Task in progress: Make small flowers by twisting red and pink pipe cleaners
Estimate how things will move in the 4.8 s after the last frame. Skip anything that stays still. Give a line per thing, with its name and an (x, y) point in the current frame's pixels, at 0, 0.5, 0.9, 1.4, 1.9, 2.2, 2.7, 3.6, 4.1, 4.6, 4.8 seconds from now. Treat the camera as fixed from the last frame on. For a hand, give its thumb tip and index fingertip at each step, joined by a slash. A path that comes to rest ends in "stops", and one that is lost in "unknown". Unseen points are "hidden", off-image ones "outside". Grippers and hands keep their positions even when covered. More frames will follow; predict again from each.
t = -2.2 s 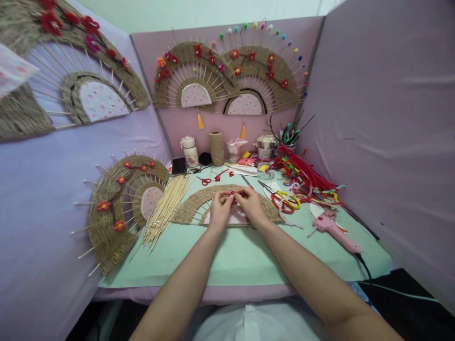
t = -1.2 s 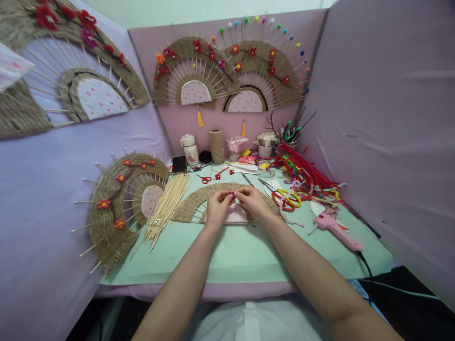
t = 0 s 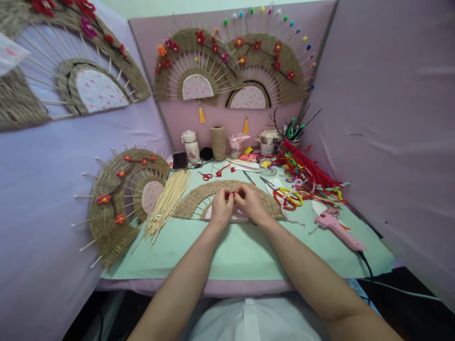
right hand: (237, 195)/(235, 196) (237, 194)/(235, 195) (236, 195)/(234, 196) (238, 191)/(236, 192) (236, 191)/(236, 194) (236, 194)/(237, 198) (236, 191)/(237, 197) (236, 191)/(237, 196) (237, 193)/(237, 198) (235, 195)/(238, 201) (240, 185)/(240, 190)

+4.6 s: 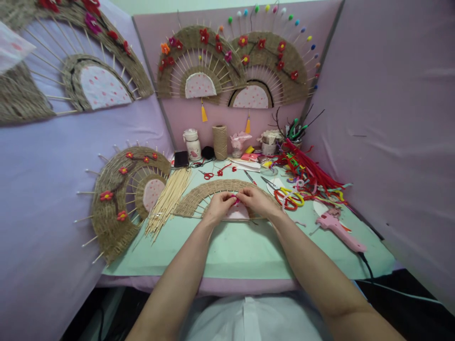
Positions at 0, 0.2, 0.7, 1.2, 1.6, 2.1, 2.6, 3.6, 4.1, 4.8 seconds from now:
magenta pipe cleaner flower: (236, 198) (237, 188) (232, 191) (234, 191) (234, 193) (233, 192) (231, 188) stops
left hand: (239, 197)/(238, 199) (236, 190)/(235, 190) (233, 193)/(232, 192) (234, 194)/(235, 191) (234, 194)/(236, 192) (234, 194)/(236, 195) (231, 191)/(235, 192) stops
right hand: (237, 194)/(239, 200) (241, 185)/(241, 190) (236, 190)/(235, 190) (238, 191)/(236, 194) (238, 192)/(238, 197) (239, 187)/(238, 192) (235, 193)/(232, 190) (239, 191)/(235, 187) (236, 190)/(236, 193) (237, 192)/(234, 182)

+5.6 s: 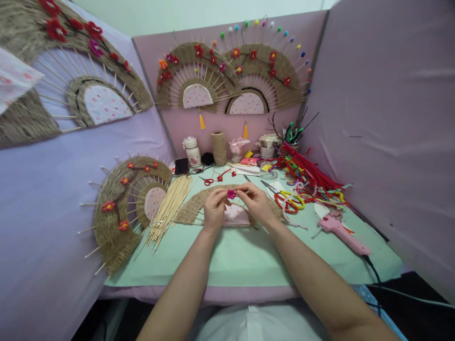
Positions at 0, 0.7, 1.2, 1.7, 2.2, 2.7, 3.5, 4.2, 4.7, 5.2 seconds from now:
magenta pipe cleaner flower: (231, 194) (233, 193) (236, 197) (234, 196) (237, 198) (232, 207) (235, 198) stops
left hand: (227, 197)/(233, 194) (232, 196)/(234, 191) (235, 198)/(236, 196) (236, 199)/(235, 198) (239, 201)/(235, 200) (233, 207)/(232, 205) (236, 199)/(235, 199) stops
right hand: (239, 192)/(235, 192) (238, 197)/(237, 199) (238, 195)/(237, 199) (238, 196)/(238, 200) (238, 197)/(240, 201) (236, 203)/(235, 206) (238, 198)/(237, 200) (239, 199)/(236, 199) (239, 194)/(237, 198) (237, 200)/(235, 201)

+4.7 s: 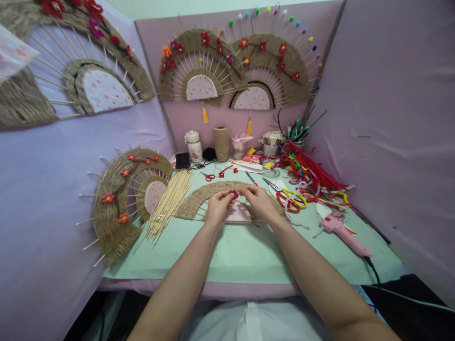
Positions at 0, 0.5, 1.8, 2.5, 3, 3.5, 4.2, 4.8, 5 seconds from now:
right hand: (242, 190)/(239, 195) (239, 196)/(237, 197) (242, 199)/(241, 203) stops

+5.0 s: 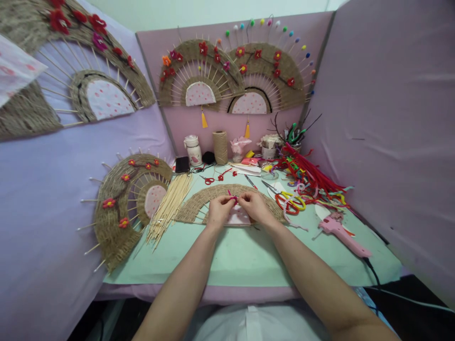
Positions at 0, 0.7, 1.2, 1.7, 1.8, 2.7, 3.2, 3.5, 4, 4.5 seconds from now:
magenta pipe cleaner flower: (233, 198) (231, 191) (237, 193) (238, 198) (239, 196) (237, 198) (224, 192) (225, 194) (231, 199) (232, 195)
left hand: (236, 200)/(236, 198) (230, 201)/(232, 190) (236, 201)/(237, 191) (230, 195)/(231, 192) (224, 194)/(227, 191) (232, 198)/(236, 191) (224, 191)/(226, 189) (224, 193)/(227, 193) (227, 199)/(233, 202) (227, 198)/(228, 189)
right hand: (238, 199)/(239, 205) (242, 189)/(240, 194) (240, 192)/(241, 198) (245, 188)/(244, 195) (249, 186)/(247, 191) (240, 194)/(237, 196) (235, 184)/(234, 188) (236, 187)/(232, 191) (233, 196)/(232, 199) (234, 191)/(234, 192)

